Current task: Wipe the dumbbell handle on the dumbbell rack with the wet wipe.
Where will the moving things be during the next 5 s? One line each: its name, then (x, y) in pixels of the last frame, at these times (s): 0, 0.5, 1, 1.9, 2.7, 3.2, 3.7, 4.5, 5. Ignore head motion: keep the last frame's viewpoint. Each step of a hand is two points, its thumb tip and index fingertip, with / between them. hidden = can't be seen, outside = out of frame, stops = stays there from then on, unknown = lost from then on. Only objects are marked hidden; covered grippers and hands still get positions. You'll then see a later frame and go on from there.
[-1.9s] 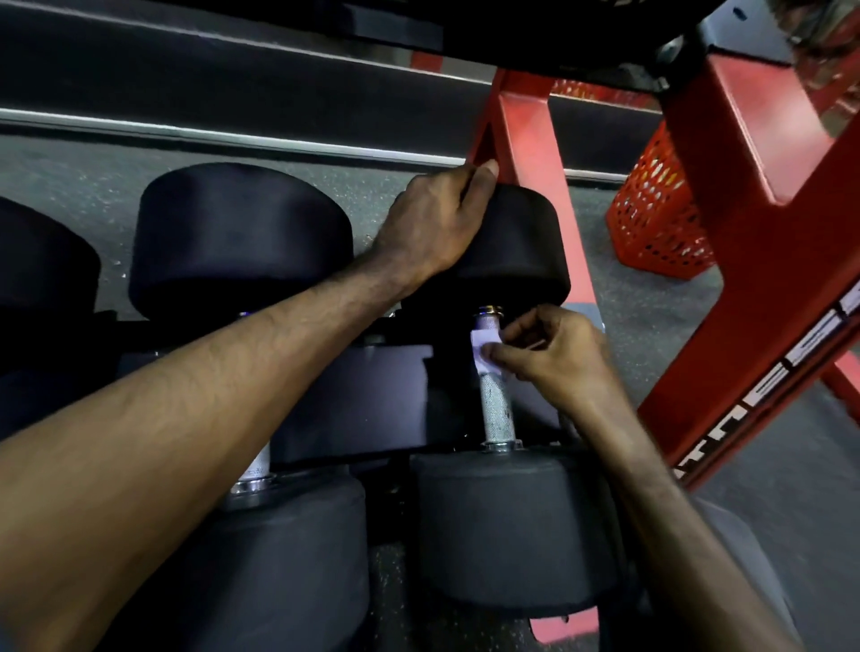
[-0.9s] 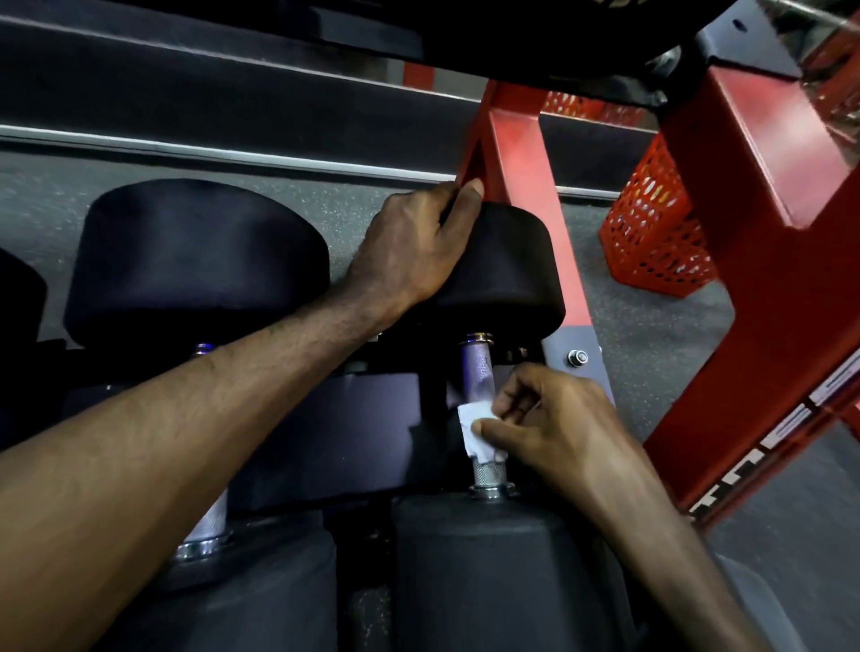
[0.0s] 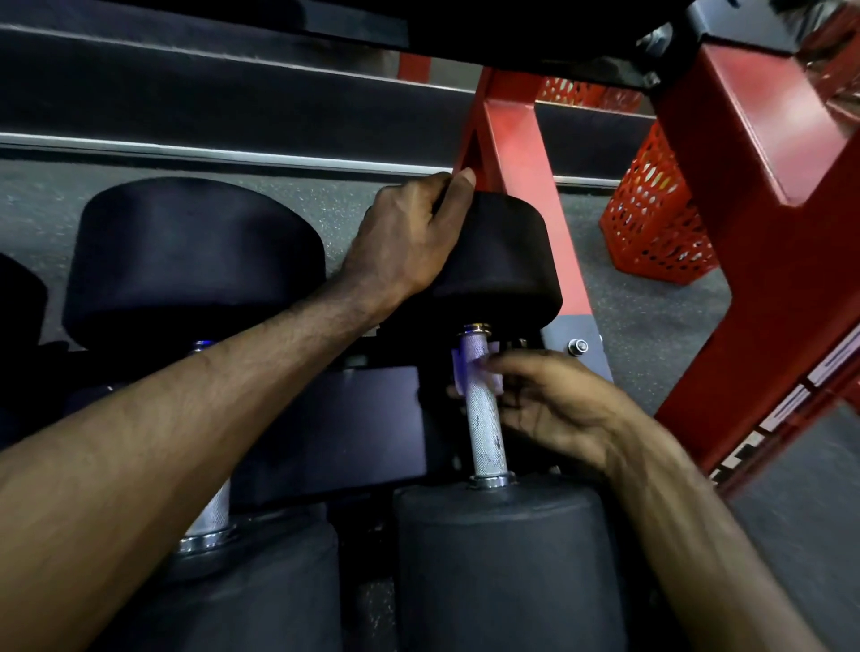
small white folded wet wipe: (473, 371) (465, 399) (501, 388) (482, 365) (314, 382) (212, 459) (230, 405) (231, 406) (240, 467)
left hand: (462, 172)/(435, 231) (463, 170)/(441, 230) (467, 170)/(440, 231) (464, 169)/(445, 228) (303, 208)/(304, 210) (219, 221)/(223, 176) (219, 224)/(220, 171) (217, 215)/(220, 170) (211, 214)/(217, 171)
right hand: (477, 376)/(465, 364) (439, 404)/(447, 397) (476, 410)/(470, 400) (487, 414)/(456, 406) (335, 391)/(305, 394) (230, 490)/(187, 473) (253, 446)/(202, 421) (241, 425)/(215, 408) (245, 481)/(212, 484)

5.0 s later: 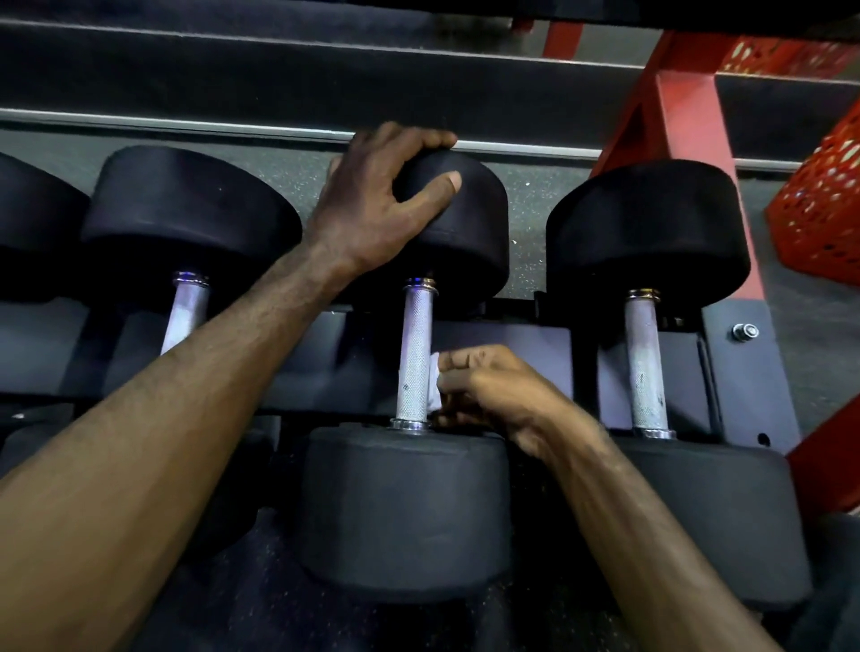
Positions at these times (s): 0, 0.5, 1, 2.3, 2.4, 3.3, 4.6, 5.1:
small white folded wet wipe: (433, 382) (425, 356) (428, 346) (409, 343) (400, 367) hidden (446, 329) (429, 365)
right hand: (435, 394)/(413, 390) (422, 357)/(415, 357) (427, 347)/(419, 342) (420, 345)/(432, 322) (409, 370)/(405, 345) (407, 376)/(393, 368) (447, 345)/(427, 316) (434, 380)/(396, 358)

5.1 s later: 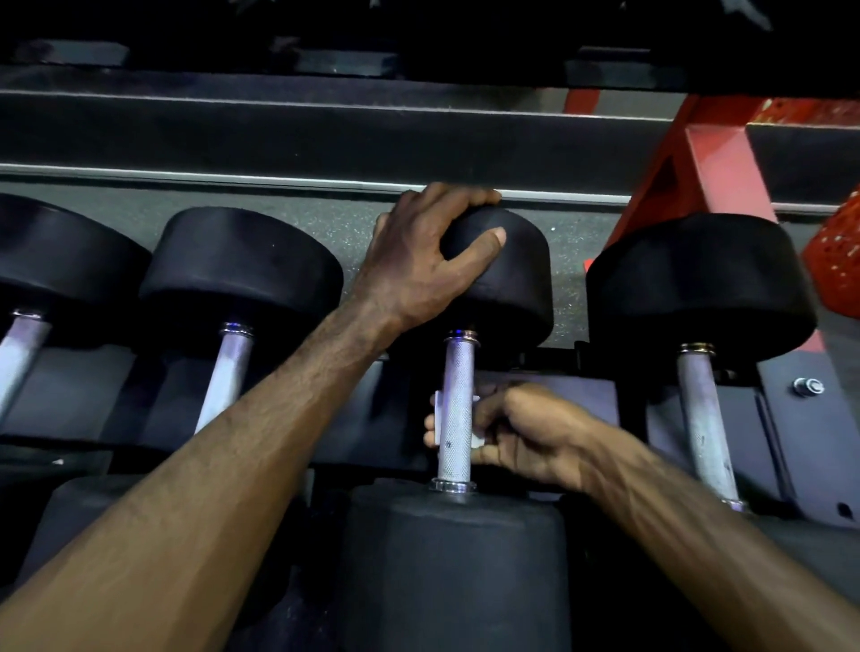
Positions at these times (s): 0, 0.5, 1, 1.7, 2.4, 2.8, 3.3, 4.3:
small white folded wet wipe: (470, 419) (470, 380) (478, 426) (518, 400) (320, 361) (253, 399) (248, 428) (249, 371)
left hand: (495, 232)/(492, 202) (495, 231)/(492, 201) (496, 231)/(492, 201) (490, 231)/(487, 203) (241, 218)/(270, 215) (241, 220)/(268, 208) (236, 214)/(260, 216) (212, 198)/(247, 211)
right hand: (476, 436)/(436, 412) (482, 405)/(441, 373) (474, 445)/(442, 422) (515, 407)/(507, 393) (321, 364)/(313, 339) (248, 403)/(232, 393) (248, 455)/(223, 432) (248, 399)/(219, 369)

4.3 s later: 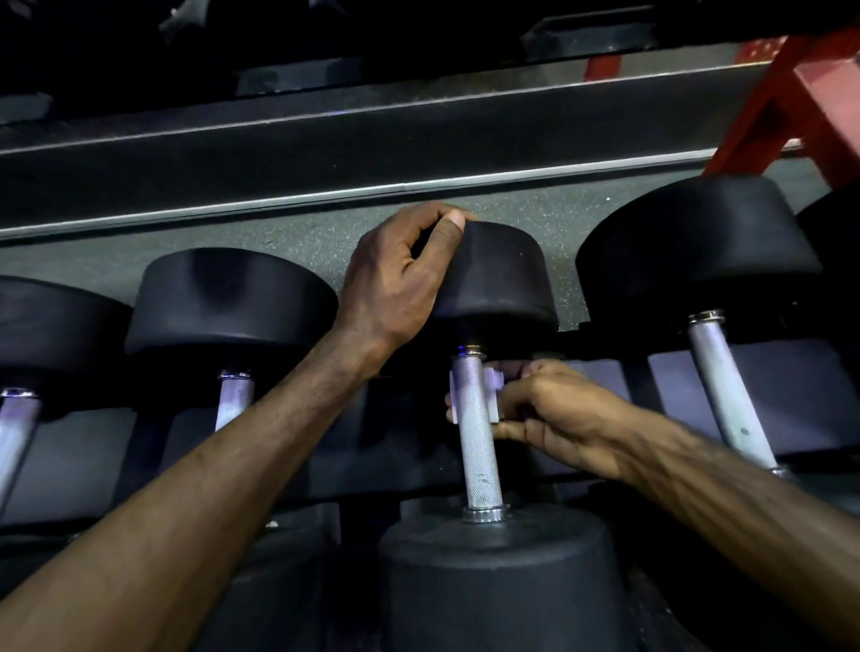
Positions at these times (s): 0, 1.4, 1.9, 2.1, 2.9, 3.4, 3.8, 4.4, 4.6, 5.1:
small white folded wet wipe: (486, 393) (491, 445) (466, 427) (474, 435) hidden hidden (436, 410) (437, 411) (441, 404) (498, 396)
right hand: (493, 422)/(453, 396) (498, 465)/(494, 451) (490, 439)/(461, 407) (511, 450)/(469, 419) (517, 460)/(457, 441) (468, 434)/(462, 432) (466, 454)/(467, 455) (476, 438)/(452, 428) (485, 401)/(455, 391) (504, 416)/(476, 397)

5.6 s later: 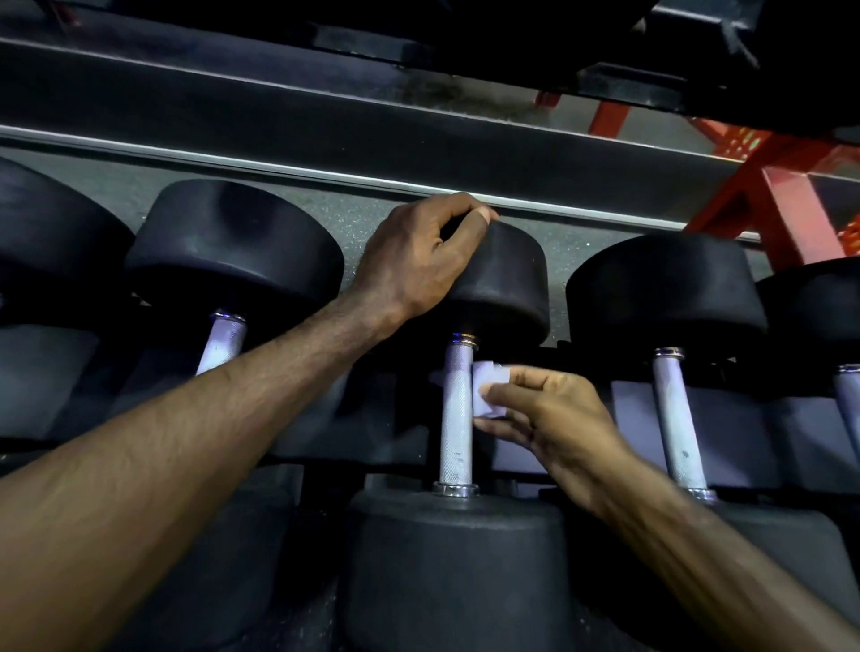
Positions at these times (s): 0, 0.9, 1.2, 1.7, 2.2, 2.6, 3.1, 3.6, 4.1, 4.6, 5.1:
small white folded wet wipe: (489, 389) (446, 398) (444, 391) (474, 397) (498, 379) (385, 365) (235, 387) (224, 411) (239, 362) (234, 385) (226, 427)
left hand: (480, 203)/(494, 214) (477, 207)/(492, 218) (476, 206)/(493, 217) (479, 207)/(492, 218) (452, 205)/(445, 197) (284, 216)/(288, 204) (282, 213)/(283, 203) (270, 200)/(282, 199) (266, 188)/(263, 202) stops
right hand: (482, 396)/(474, 386) (427, 407)/(426, 389) (428, 380)/(428, 377) (475, 402)/(464, 392) (503, 381)/(498, 379) (397, 363)/(391, 355) (245, 388)/(233, 381) (222, 424)/(191, 409) (234, 382)/(208, 358) (232, 404)/(199, 380) (216, 440)/(192, 428)

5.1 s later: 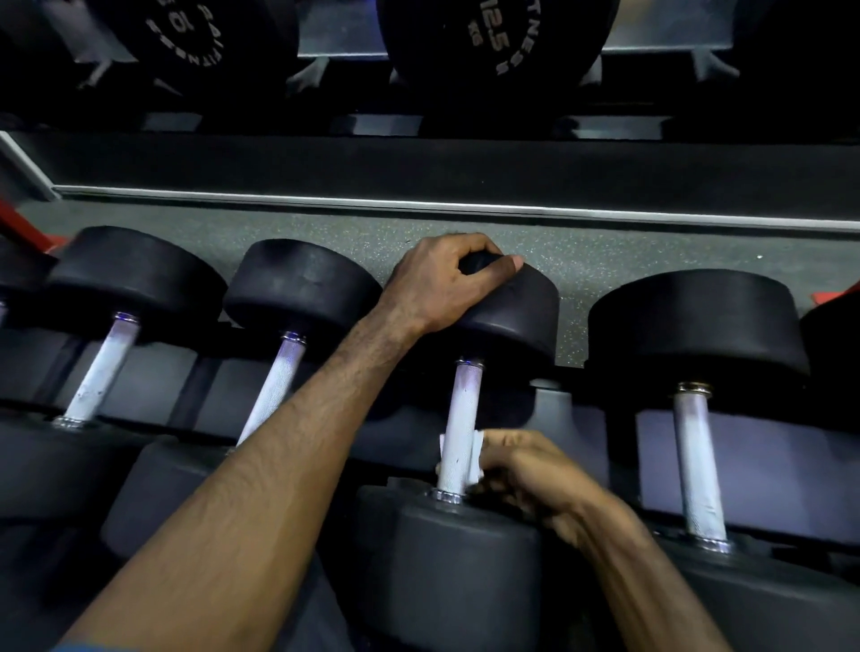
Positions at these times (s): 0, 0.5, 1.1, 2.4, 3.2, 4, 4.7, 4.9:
small white folded wet wipe: (472, 457) (474, 391) (472, 431) (453, 419) (456, 422) (440, 405) hidden hidden
right hand: (468, 468)/(442, 456) (466, 402)/(472, 394) (462, 459)/(448, 437) (433, 425)/(435, 417) (454, 426)/(493, 424) (481, 416)/(450, 402) (449, 434)/(448, 428) (462, 428)/(444, 417)

